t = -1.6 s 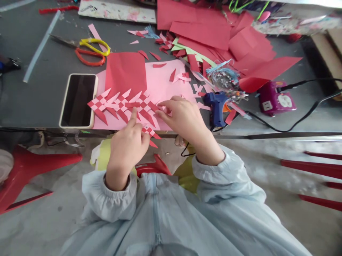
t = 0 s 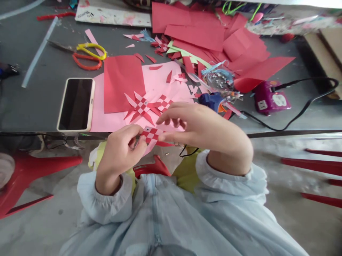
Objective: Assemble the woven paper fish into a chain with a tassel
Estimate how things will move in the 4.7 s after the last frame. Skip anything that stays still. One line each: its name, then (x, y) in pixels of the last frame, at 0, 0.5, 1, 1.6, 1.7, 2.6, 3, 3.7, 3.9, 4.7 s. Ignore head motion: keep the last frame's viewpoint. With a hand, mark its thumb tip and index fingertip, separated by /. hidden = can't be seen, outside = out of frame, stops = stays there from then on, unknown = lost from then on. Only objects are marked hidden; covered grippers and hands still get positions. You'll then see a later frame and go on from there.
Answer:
single red and pink woven paper fish: (151, 135) (187, 116) (205, 113) (197, 116) (196, 115) (189, 130) (186, 129) (172, 124) (163, 135) (138, 135)
left hand: (140, 139)/(139, 145) (142, 110)/(136, 107) unknown
right hand: (160, 130)/(162, 128) (197, 119)/(211, 124) (214, 116)/(229, 123) (205, 119)/(218, 124) (203, 119)/(217, 124) (194, 130)/(197, 134) (191, 129)/(199, 133) (183, 124)/(187, 131) (171, 131)/(176, 138) (166, 119)/(163, 113)

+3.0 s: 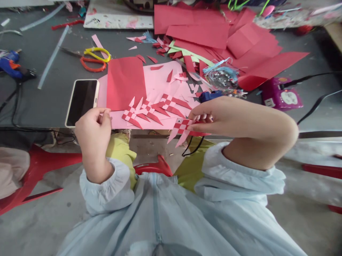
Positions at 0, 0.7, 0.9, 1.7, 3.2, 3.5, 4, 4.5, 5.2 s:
single red and pink woven paper fish: (183, 127) (169, 122) (161, 132) (134, 131) (132, 113) (132, 112) (133, 112) (129, 109) (113, 119)
left hand: (108, 113)/(111, 113) (120, 112)/(124, 112) (145, 131)/(146, 124) (132, 134)/(127, 127) (126, 113)/(124, 111) (127, 113)/(126, 111) (127, 114)/(127, 109) (123, 112)/(121, 108) (104, 122)/(104, 114)
right hand: (188, 126)/(196, 131) (180, 121)/(184, 129) (168, 128)/(173, 135) (159, 116)/(159, 111) (154, 111)/(146, 116) (154, 112)/(146, 116) (152, 111)/(145, 114) (142, 104)/(148, 116) (147, 118)/(143, 114)

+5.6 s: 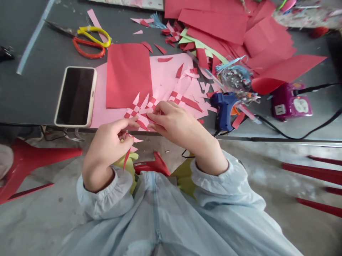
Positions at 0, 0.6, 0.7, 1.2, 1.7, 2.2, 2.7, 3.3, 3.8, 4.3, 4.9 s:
chain of red and pink woven paper fish: (152, 105) (152, 105) (152, 105) (152, 105) (152, 105) (149, 112) (150, 114) (150, 116) stops
right hand: (151, 122)/(149, 122) (149, 117)/(146, 105) (147, 119)/(146, 107) (145, 119)/(145, 113) (146, 124)/(152, 129) (147, 116)/(150, 119) (152, 125)/(157, 131) (153, 115)/(152, 118) (161, 110)/(156, 110) (159, 111)/(152, 114) (156, 107)/(153, 109)

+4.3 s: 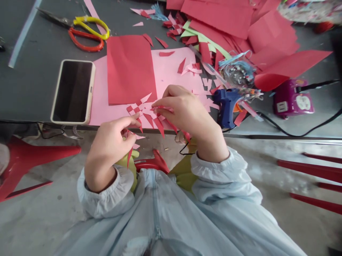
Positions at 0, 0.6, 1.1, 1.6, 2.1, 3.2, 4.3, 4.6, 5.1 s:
right hand: (160, 108)/(153, 111) (156, 104)/(153, 106) (163, 105)/(152, 111) (181, 100)/(162, 101) (179, 101)/(161, 102) (165, 138)/(178, 147) (166, 154)/(166, 156) (166, 162)/(169, 170) (178, 149)/(181, 146)

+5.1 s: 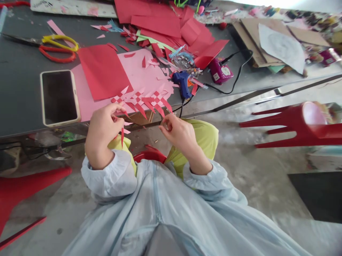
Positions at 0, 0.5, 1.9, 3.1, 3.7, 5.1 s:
chain of red and pink woven paper fish: (138, 100) (137, 100) (140, 94) (138, 92) stops
single red and pink woven paper fish: (123, 127) (123, 126) (101, 111) (133, 115) stops
left hand: (118, 121)/(126, 113) (117, 121)/(125, 110) (93, 111)/(90, 108) unknown
right hand: (161, 127)/(162, 124) (162, 112)/(161, 111) (162, 93)/(162, 95) (138, 114)/(141, 121) (137, 115)/(138, 120) (136, 119)/(140, 122)

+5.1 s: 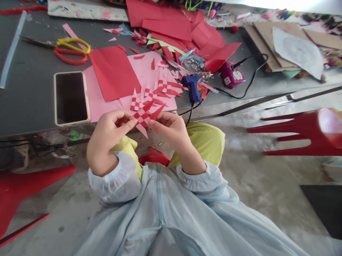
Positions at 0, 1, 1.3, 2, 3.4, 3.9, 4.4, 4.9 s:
chain of red and pink woven paper fish: (150, 94) (153, 92) (152, 92) (152, 78) (134, 77) stops
single red and pink woven paper fish: (142, 117) (183, 90) (182, 92) (192, 87) (158, 90) (158, 96) (162, 98) (160, 92)
blue hot glue gun: (192, 85) (192, 85) (192, 85) (192, 85) (192, 85) (190, 80) (219, 72) (213, 90)
left hand: (139, 121)/(135, 125) (143, 110)/(145, 107) (139, 107)/(141, 106) (136, 77)/(136, 85) (151, 92)/(154, 91) (160, 104)/(159, 101) (165, 104)/(159, 101) (160, 96)/(155, 101)
right hand: (147, 121)/(150, 124) (191, 94)/(192, 92) (190, 96)/(189, 91) (201, 91)/(199, 89) (193, 88)/(196, 89) (185, 87)/(193, 87) (209, 82)/(208, 88) (218, 92)/(207, 110)

